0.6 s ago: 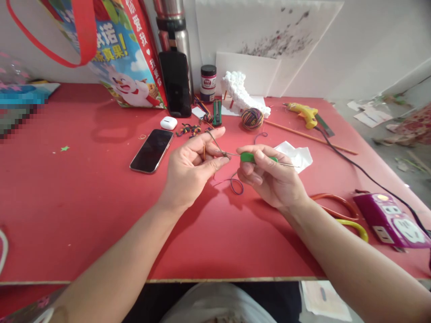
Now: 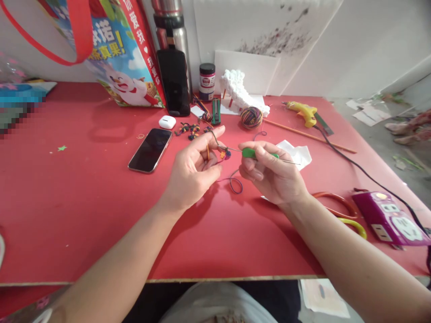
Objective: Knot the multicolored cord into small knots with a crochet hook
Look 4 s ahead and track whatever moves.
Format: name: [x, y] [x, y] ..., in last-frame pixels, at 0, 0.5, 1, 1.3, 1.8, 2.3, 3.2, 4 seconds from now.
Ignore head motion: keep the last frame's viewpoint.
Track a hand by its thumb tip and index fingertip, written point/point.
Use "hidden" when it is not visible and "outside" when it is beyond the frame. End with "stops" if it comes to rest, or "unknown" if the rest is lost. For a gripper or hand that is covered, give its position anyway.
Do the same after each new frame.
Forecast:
green-handled crochet hook: [257, 154] [254, 157] [256, 159] [252, 166] [251, 171] [247, 178] [270, 166] [256, 160]
multicolored cord: [224, 154] [218, 153] [220, 154] [222, 155] [224, 160] [226, 160] [215, 164] [225, 158]
left hand: [224, 169]/[230, 131] [230, 155]/[224, 131] [233, 159]/[220, 128] [232, 156]/[220, 125] [235, 160]/[228, 129] [241, 161]/[232, 133] [220, 166]/[229, 137] [230, 155]/[231, 135]
right hand: [254, 148]/[243, 147] [251, 151]/[241, 151] [248, 153]/[238, 147] [242, 160]/[232, 157] [240, 169]/[230, 159] [234, 176]/[223, 160] [260, 161]/[250, 157] [253, 151]/[243, 150]

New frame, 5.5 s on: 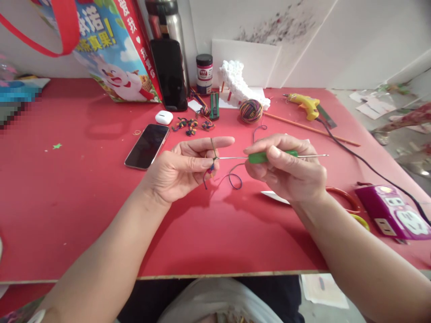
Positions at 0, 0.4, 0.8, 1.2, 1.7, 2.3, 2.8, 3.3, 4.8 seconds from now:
green-handled crochet hook: [271, 157] [257, 153] [253, 159] [250, 165] [264, 162] [257, 159] [256, 156] [248, 169] [251, 153]
multicolored cord: [213, 164] [222, 153] [221, 153] [221, 157] [211, 160] [218, 163] [218, 155] [219, 158] [222, 156]
left hand: [218, 165]/[227, 140] [230, 154]/[229, 132] [231, 149]/[221, 131] [228, 152]/[223, 134] [214, 156]/[220, 137] [224, 161]/[223, 140] [227, 149]/[221, 137] [227, 148]/[223, 137] [232, 159]/[227, 140]
right hand: [265, 146]/[250, 153] [253, 144]/[241, 148] [243, 151]/[232, 147] [239, 163]/[226, 153] [253, 156]/[242, 152] [250, 148]/[240, 151] [249, 144]/[238, 148] [235, 166]/[224, 153] [242, 144]/[234, 145]

